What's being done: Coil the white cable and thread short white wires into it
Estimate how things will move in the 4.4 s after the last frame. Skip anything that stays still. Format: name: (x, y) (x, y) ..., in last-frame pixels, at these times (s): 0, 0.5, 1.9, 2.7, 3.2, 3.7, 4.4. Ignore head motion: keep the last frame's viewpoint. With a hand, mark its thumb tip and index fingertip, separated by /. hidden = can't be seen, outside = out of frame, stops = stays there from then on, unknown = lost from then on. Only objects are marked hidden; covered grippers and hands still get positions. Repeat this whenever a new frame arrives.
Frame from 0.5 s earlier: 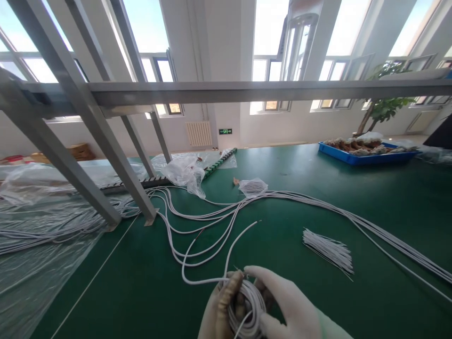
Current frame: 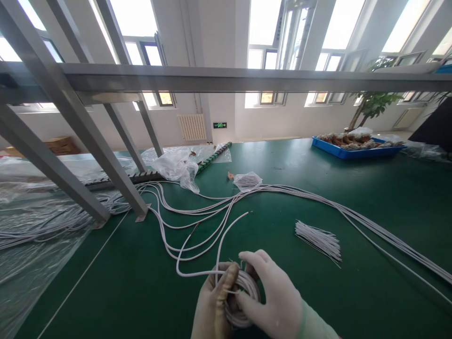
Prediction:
white cable coil: (241, 299) (246, 305) (249, 311) (241, 310) (238, 311) (245, 315) (246, 312)
short white tie wire: (234, 292) (244, 278) (245, 283) (242, 284) (248, 288) (255, 298) (255, 294)
left hand: (230, 269)/(227, 268) (238, 264)/(234, 268) (245, 265)/(244, 281) (248, 278)/(238, 277) (238, 282)/(237, 280) (245, 284)/(247, 285) (262, 298)/(245, 270)
right hand: (239, 297)/(235, 261) (248, 285)/(237, 272) (245, 273)/(247, 287) (247, 269)/(246, 284) (252, 286)/(251, 285) (254, 302)/(253, 306) (262, 264)/(258, 268)

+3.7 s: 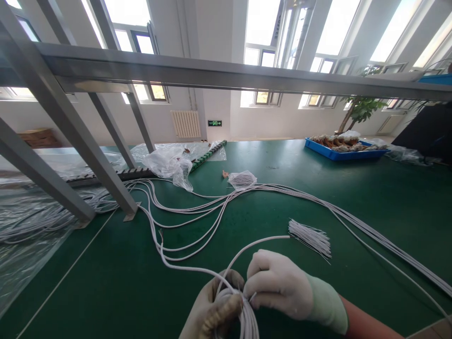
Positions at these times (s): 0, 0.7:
left hand: (239, 284)/(242, 284) (256, 297)/(239, 269)
right hand: (249, 301)/(247, 306) (256, 263)/(252, 267)

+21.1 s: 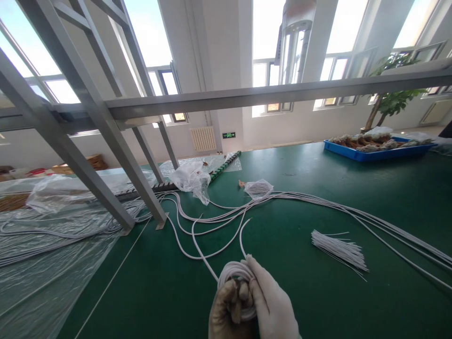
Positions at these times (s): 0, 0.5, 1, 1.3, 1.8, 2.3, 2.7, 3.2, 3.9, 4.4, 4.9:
white cable coil: (236, 285) (234, 286) (250, 295) (255, 280) (261, 279) (259, 264) (257, 255) (241, 233) (251, 291) stops
left hand: (237, 282)/(237, 284) (221, 270)/(228, 272) (237, 267)/(241, 271) (257, 271)/(251, 261) (250, 265)/(249, 257) (227, 254)/(239, 256) (224, 250)/(235, 250) (245, 245)/(243, 222) (246, 260)/(250, 266) (241, 275)/(240, 263) (254, 270)/(256, 274)
right hand: (254, 275)/(248, 258) (258, 278)/(249, 266) (256, 280)/(249, 255) (252, 259)/(251, 263) (257, 252)/(252, 264) (265, 241)/(257, 255) (260, 232)/(257, 245) (243, 208)/(244, 221) (247, 276)/(244, 272) (250, 285)/(250, 270) (257, 282)/(259, 294)

